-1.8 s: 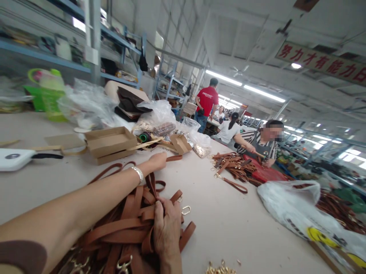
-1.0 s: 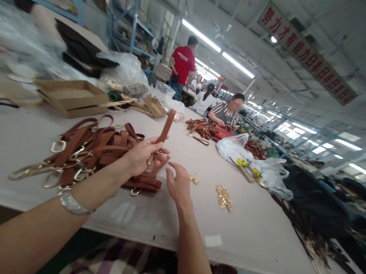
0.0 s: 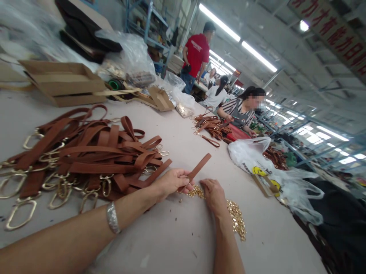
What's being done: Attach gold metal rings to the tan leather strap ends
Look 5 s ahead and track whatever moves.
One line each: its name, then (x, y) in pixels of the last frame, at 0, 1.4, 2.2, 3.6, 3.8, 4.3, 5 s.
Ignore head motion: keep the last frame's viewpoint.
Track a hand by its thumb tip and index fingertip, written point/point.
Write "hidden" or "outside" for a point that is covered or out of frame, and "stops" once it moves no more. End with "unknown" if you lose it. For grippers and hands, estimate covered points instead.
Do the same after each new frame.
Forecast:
tan leather loop strap with gold clasp: (198, 167) (197, 167) (199, 168) (207, 181) (209, 184) (209, 188) (211, 190)
left hand: (192, 182)/(194, 177) (188, 179)/(192, 175) (190, 182)/(194, 179) (199, 199)/(204, 194) (199, 198)/(204, 192) (196, 203)/(198, 200) (196, 201)/(196, 202)
right hand: (204, 184)/(198, 182) (201, 217)/(199, 213) (192, 193)/(189, 194) (234, 232)/(234, 225) (234, 234)/(231, 226) (211, 215)/(214, 211) (197, 208)/(191, 195)

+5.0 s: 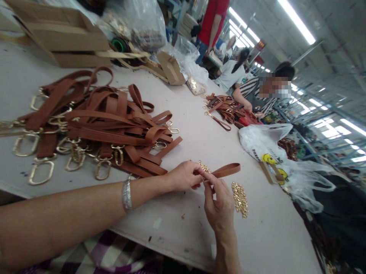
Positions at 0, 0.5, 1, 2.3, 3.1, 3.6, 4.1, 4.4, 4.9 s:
tan leather loop strap with gold clasp: (223, 171) (221, 174) (217, 173) (219, 167) (232, 190) hidden hidden hidden hidden
tan leather loop strap with gold clasp: (170, 147) (170, 147) (170, 147) (170, 147) (170, 147) (175, 147) (183, 152) (191, 157) (197, 151)
left hand: (206, 180)/(206, 180) (205, 182)/(204, 183) (201, 182)/(203, 183) (201, 175)/(206, 175) (204, 191)/(209, 188) (166, 160)/(166, 155) unknown
right hand: (207, 186)/(203, 174) (207, 185)/(198, 180) (206, 183)/(203, 180) (209, 180)/(207, 179) (222, 201)/(231, 200) unknown

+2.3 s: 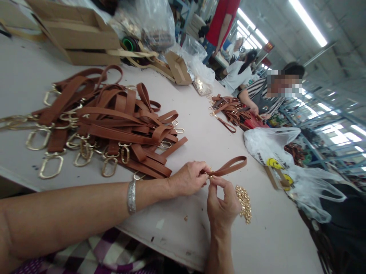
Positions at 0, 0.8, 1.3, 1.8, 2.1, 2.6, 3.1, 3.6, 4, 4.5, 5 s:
tan leather loop strap with gold clasp: (225, 169) (238, 194) hidden hidden hidden hidden hidden hidden hidden hidden hidden
tan leather loop strap with gold clasp: (176, 146) (176, 146) (180, 146) (188, 152) (196, 157) (202, 151) (209, 165) (211, 167) (206, 156) (205, 145) (210, 151)
left hand: (206, 176)/(210, 177) (209, 193)/(214, 190) (171, 159)/(171, 154) unknown
right hand: (214, 182)/(213, 181) (227, 205)/(236, 204) unknown

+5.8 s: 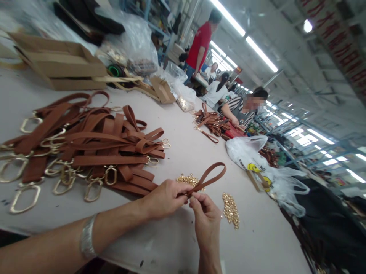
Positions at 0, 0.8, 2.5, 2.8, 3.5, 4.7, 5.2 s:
tan leather loop strap with gold clasp: (205, 180) (217, 230) hidden hidden outside (209, 208) (210, 212)
left hand: (186, 198)/(191, 205) (192, 259)/(198, 272) unknown
right hand: (194, 197)/(191, 196) (199, 243)/(198, 245) unknown

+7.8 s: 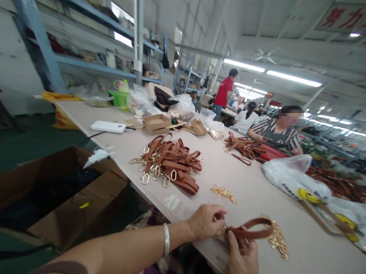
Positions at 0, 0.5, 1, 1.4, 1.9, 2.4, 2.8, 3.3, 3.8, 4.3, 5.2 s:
tan leather loop strap with gold clasp: hidden (157, 148) (157, 151) (158, 151) (188, 167) (214, 197) (215, 201) (218, 212) (221, 213) (222, 210) (212, 194)
left hand: (224, 227)/(229, 219) (154, 154)/(152, 153) (150, 161)/(149, 160) (150, 161)/(151, 162) (182, 184)/(188, 180) (198, 207)/(208, 203) (197, 211)/(206, 208) (197, 224)/(207, 218) (211, 217)/(212, 227) (209, 220)/(211, 223) (205, 208)/(203, 209)

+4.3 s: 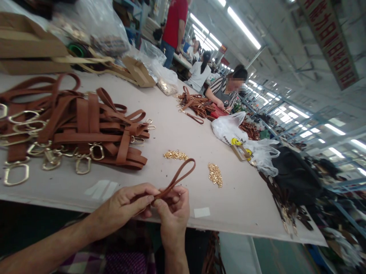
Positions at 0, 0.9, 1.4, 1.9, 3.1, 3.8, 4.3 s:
tan leather loop strap with gold clasp: (173, 183) (161, 168) (169, 171) (161, 166) (167, 174) (167, 181) (168, 182)
left hand: (157, 201)/(161, 200) (151, 188)/(150, 187) (154, 186)/(150, 186) (150, 182)/(151, 180) (150, 191)/(151, 191) (147, 199)/(155, 197) (144, 201)/(153, 198)
right hand: (157, 201)/(168, 192) (200, 172)/(197, 169) (212, 168)/(210, 163) (198, 172)/(195, 169) (188, 189)/(185, 188) (158, 201)/(153, 204) (156, 203)/(152, 206)

